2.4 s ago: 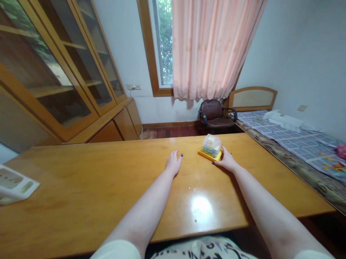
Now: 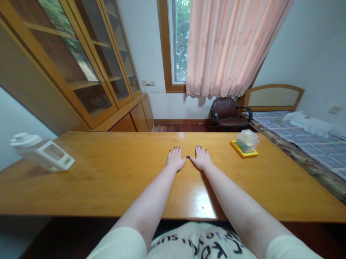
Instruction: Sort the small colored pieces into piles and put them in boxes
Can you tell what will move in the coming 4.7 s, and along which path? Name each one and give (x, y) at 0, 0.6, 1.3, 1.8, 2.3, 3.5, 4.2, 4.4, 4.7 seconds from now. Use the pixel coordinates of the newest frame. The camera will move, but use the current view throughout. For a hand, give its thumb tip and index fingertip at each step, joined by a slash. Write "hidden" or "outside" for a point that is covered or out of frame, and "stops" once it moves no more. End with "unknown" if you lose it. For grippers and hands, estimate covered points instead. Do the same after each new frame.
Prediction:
yellow plastic box: (244, 150) (244, 150) (243, 150) (224, 148) hidden (203, 138) stops
clear box for green pieces: (245, 147) (245, 147) (245, 147) (226, 145) hidden (205, 144) (193, 156) stops
clear box of blue pieces: (247, 145) (247, 145) (246, 144) (227, 142) hidden (205, 141) (192, 153) (191, 154) (186, 154)
clear box of pale yellow pieces: (248, 140) (248, 140) (248, 140) (228, 138) hidden (205, 138) (192, 150) (190, 151) (186, 151)
small clear box of cream pieces: (247, 135) (247, 135) (247, 135) (227, 133) hidden (204, 133) (189, 147) (188, 149) (184, 148)
left hand: (187, 157)/(181, 148) (185, 156)/(181, 149) (180, 152)/(179, 149) (180, 153)/(179, 149) (180, 152)/(179, 150) (181, 153)/(178, 149) (190, 162)/(178, 140) (190, 162)/(180, 141) (184, 161)/(178, 141)

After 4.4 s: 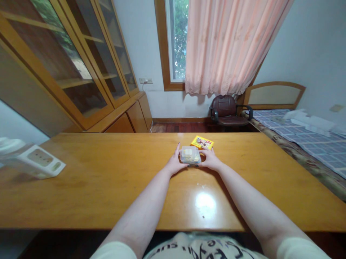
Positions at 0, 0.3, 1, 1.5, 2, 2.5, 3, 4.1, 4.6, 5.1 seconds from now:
yellow plastic box: (203, 143) (203, 143) (204, 144) (213, 146) (214, 146) (213, 146) (216, 153) (213, 155) stops
clear box of blue pieces: (190, 157) (185, 157) (172, 156) (172, 157) (173, 157) (173, 157) (173, 157) (176, 155) stops
clear box of pale yellow pieces: (190, 153) (185, 153) (172, 153) (172, 154) (153, 156) (153, 158) (155, 158) stops
small clear box of cream pieces: (188, 151) (183, 150) (170, 151) (170, 152) (151, 155) (139, 157) (138, 159) (142, 157) stops
left hand: (189, 165)/(178, 143) (183, 164)/(176, 143) (171, 163)/(165, 144) (171, 160)/(167, 142) (153, 162)/(151, 148) (138, 160)/(137, 152) (152, 168)/(151, 156) (172, 171)/(174, 158) (172, 174)/(175, 160) (160, 166)/(161, 155)
right hand: (197, 165)/(195, 153) (197, 165)/(196, 151) (205, 152)/(203, 146) (201, 156)/(203, 146) (205, 153)/(204, 146) (207, 155)/(207, 144) (207, 170)/(208, 156) (201, 171)/(198, 158) (200, 171)/(199, 158) (202, 169)/(203, 156)

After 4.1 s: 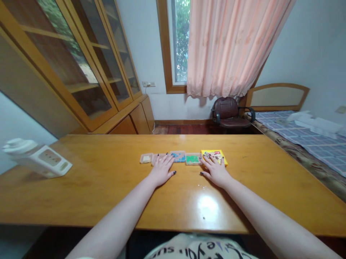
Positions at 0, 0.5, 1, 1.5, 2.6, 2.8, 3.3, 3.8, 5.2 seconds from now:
yellow plastic box: (214, 157) (214, 157) (214, 157) (214, 157) (211, 150) (209, 146) stops
clear box for green pieces: (193, 159) (193, 159) (193, 159) (193, 159) (192, 152) (191, 147) stops
clear box of blue pieces: (177, 157) (177, 159) (177, 159) (177, 159) (178, 152) (178, 147) (177, 144) stops
clear box of pale yellow pieces: (158, 158) (157, 160) (158, 159) (162, 159) (163, 152) (164, 148) (165, 144) stops
small clear box of cream pieces: (146, 158) (146, 158) (146, 158) (143, 158) (147, 154) (149, 149) (151, 146) stops
small green pieces: (192, 159) (192, 159) (192, 159) (192, 159) (190, 152) (190, 147) stops
left hand: (173, 172)/(175, 159) (173, 175)/(176, 161) (162, 167)/(163, 156) (158, 163)/(154, 153) (157, 158)/(154, 149) (159, 153)/(156, 145) (162, 150)/(158, 141) (163, 151)/(160, 142) (186, 179)/(185, 168)
right hand: (201, 172)/(199, 159) (201, 172)/(200, 159) (203, 171)/(204, 158) (203, 170)/(204, 158) (201, 164)/(203, 152) (200, 157)/(201, 147) (199, 154)/(200, 144) (199, 153)/(201, 144) (193, 174)/(192, 171)

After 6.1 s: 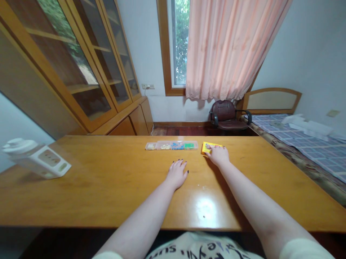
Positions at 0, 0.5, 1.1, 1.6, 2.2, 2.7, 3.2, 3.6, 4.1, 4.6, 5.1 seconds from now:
yellow plastic box: (212, 148) (207, 156) (185, 161) (185, 151) (187, 151) (188, 151) (189, 153) (204, 143) (211, 144) stops
left hand: (187, 171)/(186, 163) (188, 172)/(186, 162) (184, 162)/(184, 156) (181, 163)/(180, 155) (178, 163)/(179, 152) (175, 164)/(176, 152) (184, 171)/(184, 154) (184, 170)/(190, 161) (176, 163)/(175, 158) (177, 164)/(174, 157) (176, 163)/(173, 155)
right hand: (206, 152)/(210, 146) (209, 164)/(211, 150) (186, 166)/(186, 153) (192, 165)/(188, 157) (197, 161)/(192, 155) (196, 160)/(192, 153) (187, 168)/(187, 153) (207, 152)/(207, 143) (212, 150)/(210, 144) (199, 151)/(202, 142) (191, 149)/(194, 141)

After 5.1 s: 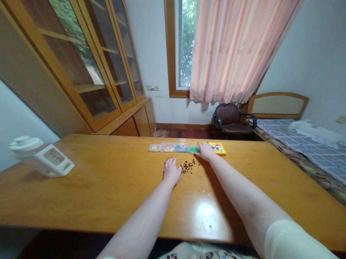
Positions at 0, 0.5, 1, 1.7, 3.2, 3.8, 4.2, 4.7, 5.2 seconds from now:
clear box for green pieces: (195, 149) (184, 159) (184, 160) (186, 161) (185, 162) (185, 161) (183, 159) (182, 158) (196, 148)
small green pieces: (194, 150) (185, 160) (185, 160) (188, 164) (187, 164) (187, 164) (189, 165) (186, 166) (186, 166)
left hand: (180, 166)/(177, 158) (184, 161)/(180, 151) (184, 160)/(182, 155) (186, 161)/(181, 154) (187, 170)/(187, 155) (186, 169)/(185, 153) (184, 161)/(176, 151) (182, 161)/(176, 153) (213, 217)/(223, 199)
right hand: (195, 152)/(198, 144) (187, 164)/(184, 155) (188, 164)/(184, 158) (192, 160)/(188, 156) (194, 161)/(190, 158) (192, 163)/(187, 159) (186, 167)/(185, 156) (189, 163)/(188, 156) (198, 151)/(195, 148)

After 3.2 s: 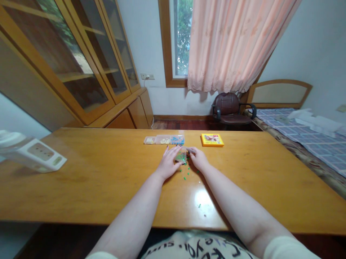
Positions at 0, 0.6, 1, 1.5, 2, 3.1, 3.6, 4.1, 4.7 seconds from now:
clear box for green pieces: (181, 155) (180, 154) (178, 151) (177, 150) (193, 139) stops
left hand: (182, 162)/(182, 147) (182, 161)/(180, 146) (179, 153)/(172, 144) (178, 153)/(172, 145) (208, 207)/(218, 190) (178, 157)/(176, 151) (178, 156)/(176, 151) (176, 155)/(175, 150) (174, 152)/(173, 147)
right hand: (191, 153)/(186, 150) (188, 156)/(183, 151) (181, 159)/(181, 149) (185, 155)/(184, 148) (195, 142)/(192, 139) (183, 153)/(181, 150) (189, 148)/(191, 140) (182, 144)/(182, 136) (183, 140)/(184, 133)

